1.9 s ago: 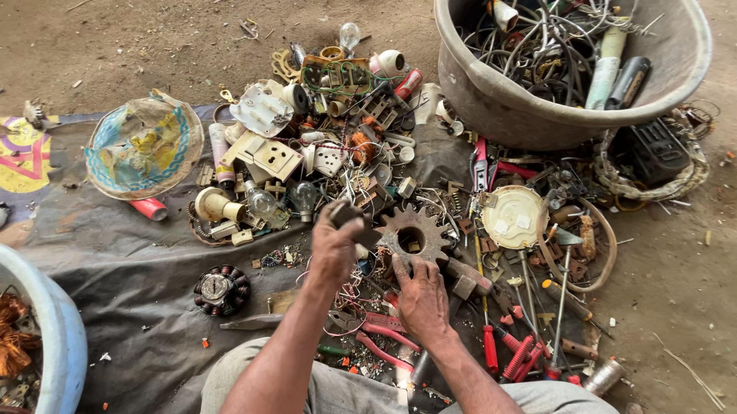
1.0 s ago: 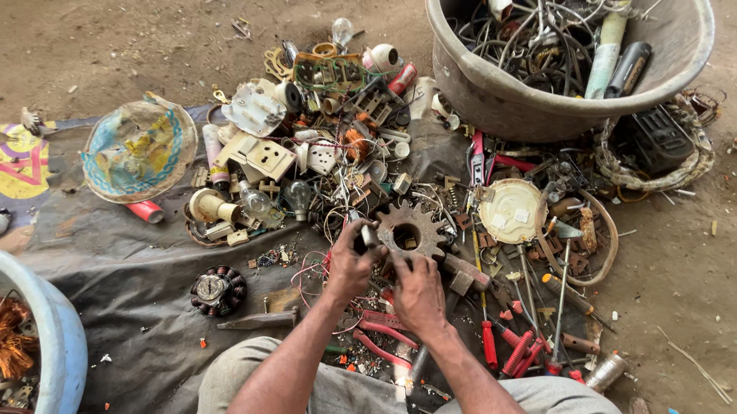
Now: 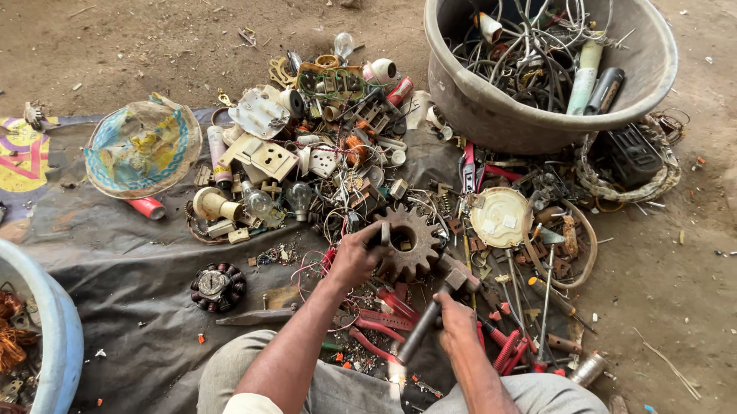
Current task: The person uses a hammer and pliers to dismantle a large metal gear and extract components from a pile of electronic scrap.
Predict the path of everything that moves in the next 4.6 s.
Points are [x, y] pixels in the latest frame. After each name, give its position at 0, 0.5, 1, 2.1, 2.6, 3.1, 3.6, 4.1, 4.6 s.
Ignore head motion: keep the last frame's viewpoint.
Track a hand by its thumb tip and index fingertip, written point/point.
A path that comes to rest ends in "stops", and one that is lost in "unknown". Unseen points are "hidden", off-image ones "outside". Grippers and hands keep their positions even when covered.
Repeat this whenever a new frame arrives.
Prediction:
metal-handled hammer: [433, 313] [451, 297] [547, 271] [430, 334] stops
flat rectangular metal bar: [381, 236] [387, 238] [390, 240] [385, 235] [377, 228] [388, 252] [381, 246] [382, 249] [365, 225]
left hand: [386, 247]/[391, 224] [392, 251]/[391, 225] [395, 254]/[393, 227] [386, 250]/[389, 220] [383, 240]/[383, 223] [394, 266]/[399, 252] [389, 257]/[389, 249] [380, 262]/[382, 243] [368, 242]/[371, 218]
right hand: [437, 294]/[440, 300] [441, 298]/[443, 290] [482, 291]/[489, 275] [422, 291]/[434, 269] [392, 254]/[395, 235] [402, 271]/[404, 263] [425, 256]/[417, 256] [398, 261]/[393, 248] [395, 261]/[403, 260]

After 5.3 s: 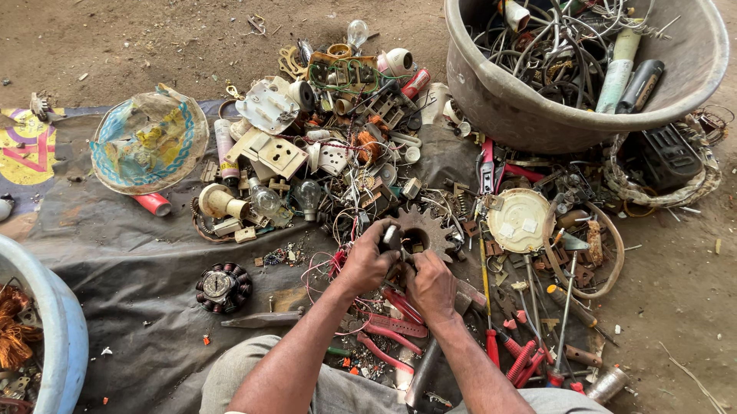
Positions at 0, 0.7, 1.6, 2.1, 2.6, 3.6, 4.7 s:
metal-handled hammer: [434, 347] [438, 337] [431, 297] [455, 335] [431, 337] [417, 350] [417, 350]
flat rectangular metal bar: [389, 239] [395, 243] [393, 254] [367, 226] [402, 258] [337, 258] hidden
tangle of thin red and white wires: [328, 273] [328, 273] [328, 273] [328, 273] [328, 273] [328, 273] [382, 269]
left hand: [395, 253]/[396, 227] [399, 257]/[405, 234] [398, 265]/[410, 243] [379, 235]/[372, 229] [410, 264]/[403, 252] [333, 225]/[324, 219] [323, 245]/[317, 235]
right hand: [406, 264]/[413, 263] [438, 319]/[467, 311] [440, 296]/[460, 253] [447, 322]/[450, 323] [439, 312]/[453, 298] [420, 282]/[418, 277] [411, 285]/[407, 279]

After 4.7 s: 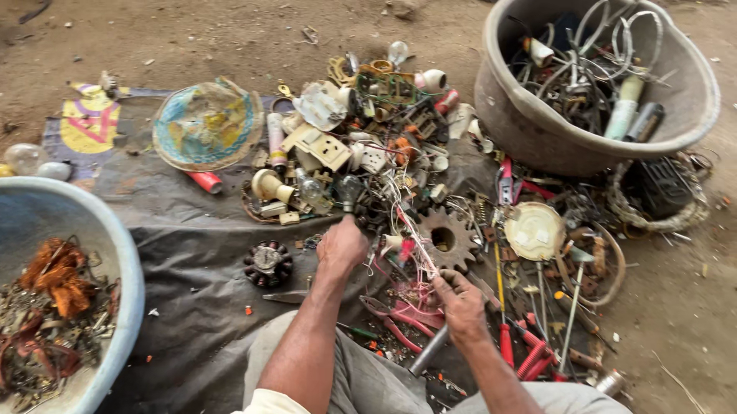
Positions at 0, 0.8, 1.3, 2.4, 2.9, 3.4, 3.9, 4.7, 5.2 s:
tangle of thin red and white wires: [417, 259] [408, 262] [405, 271] [393, 271] [396, 284] [397, 260] [400, 275] [416, 269] [417, 288]
left hand: [356, 237]/[349, 229] [402, 242]/[410, 244] [402, 253]/[406, 259] [394, 238]/[391, 242] [393, 244]/[399, 243] [397, 228]/[401, 235] [376, 214]/[384, 217] [398, 274]/[402, 278] [416, 265]/[417, 267]
right hand: [437, 278]/[432, 273] [426, 290]/[428, 275] [425, 267]/[426, 262] [418, 280]/[409, 275] [433, 272]/[427, 261] [433, 268]/[438, 247] [417, 273]/[410, 265] [420, 261]/[419, 253] [430, 292]/[426, 288]

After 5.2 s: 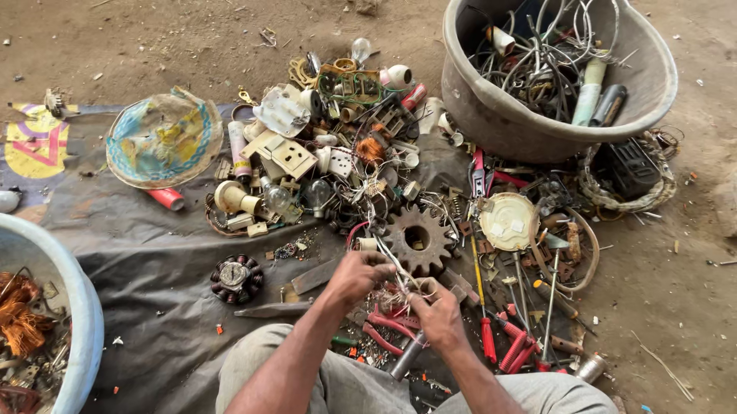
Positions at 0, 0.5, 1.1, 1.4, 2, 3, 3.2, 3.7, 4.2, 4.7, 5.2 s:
tangle of thin red and white wires: [396, 290] [393, 281] [390, 278] [392, 270] [393, 278] [403, 266] [407, 285] [383, 322] [384, 308] [386, 310] [391, 302]
left hand: [394, 266]/[396, 268] [372, 235]/[384, 245] [374, 230]/[383, 237] [373, 228]/[379, 237] [382, 251]/[384, 242] [402, 260]/[411, 263] [400, 272]/[410, 270] [380, 242]/[388, 241] [376, 238]/[383, 235] [380, 252]/[384, 227] [385, 253]/[382, 230]
right hand: [410, 292]/[407, 288] [402, 292]/[405, 274] [381, 300]/[399, 299] [389, 298]/[401, 288] [418, 291]/[417, 285] [416, 285]/[416, 256] [409, 282]/[409, 272] [382, 321]/[391, 323] [390, 289]/[398, 271] [409, 288]/[407, 291] [421, 273]/[414, 270]

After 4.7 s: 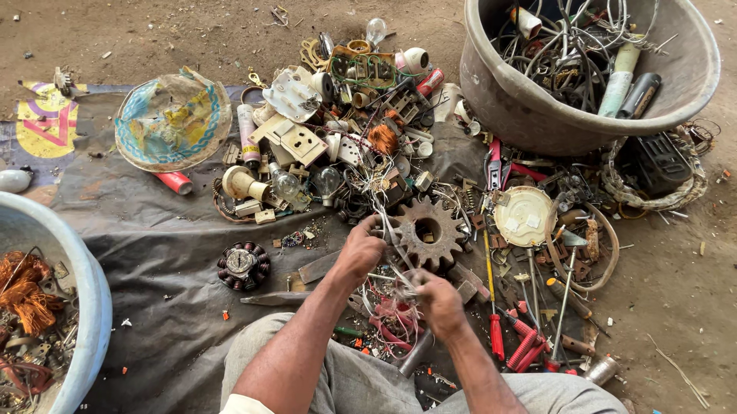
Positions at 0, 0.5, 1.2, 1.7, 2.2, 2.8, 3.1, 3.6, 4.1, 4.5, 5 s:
tangle of thin red and white wires: [394, 305] [399, 297] [404, 292] [393, 302] [407, 323] [432, 318] [412, 326] [425, 333] [416, 331] [432, 317] [426, 310]
left hand: [389, 246]/[394, 221] [395, 247]/[392, 223] [401, 245]/[398, 252] [354, 205]/[357, 205] [361, 200]/[366, 203] [404, 328]/[416, 315] [367, 212]/[373, 207] [405, 249]/[412, 256] [392, 262]/[398, 235] [339, 201]/[338, 199] [381, 222]/[366, 202]
right hand: [418, 284]/[415, 287] [431, 269]/[424, 266] [411, 278]/[411, 278] [410, 307]/[405, 310] [429, 314]/[434, 296] [393, 282]/[393, 266] [421, 292]/[412, 275] [439, 216]/[424, 206] [411, 243]/[405, 247] [535, 269]/[531, 268] [448, 296]/[446, 287]

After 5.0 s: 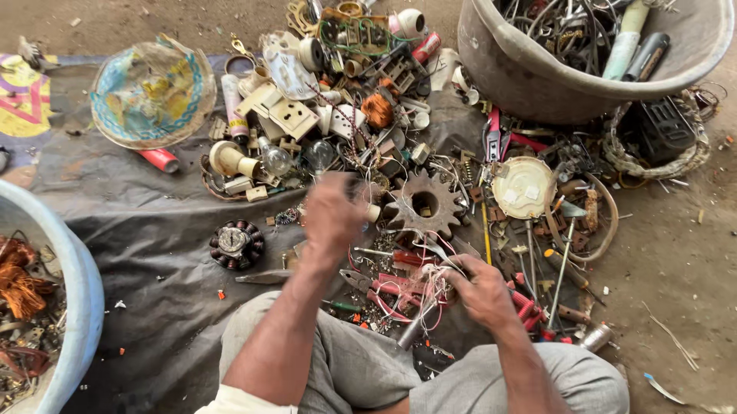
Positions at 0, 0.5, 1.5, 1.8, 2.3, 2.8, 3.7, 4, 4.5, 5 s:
tangle of thin red and white wires: [424, 287] [433, 240] [409, 231] [426, 232] [421, 223] [440, 234] [452, 247] [450, 242] [403, 292] [423, 240]
left hand: [376, 200]/[359, 180] [420, 230]/[432, 231] [389, 212]/[393, 207] [411, 221]/[415, 225] [405, 215]/[407, 216] [419, 236]/[437, 225] [412, 223]/[411, 224] [419, 236]/[419, 233] [389, 213]/[384, 203] [408, 242]/[413, 240]
right hand: [446, 274]/[444, 265] [446, 241]/[446, 235] [435, 239]/[423, 232] [453, 231]/[440, 225] [449, 241]/[438, 217] [438, 233]/[424, 230] [463, 232]/[446, 226] [456, 231]/[443, 223] [412, 279]/[407, 279] [435, 255]/[425, 234]

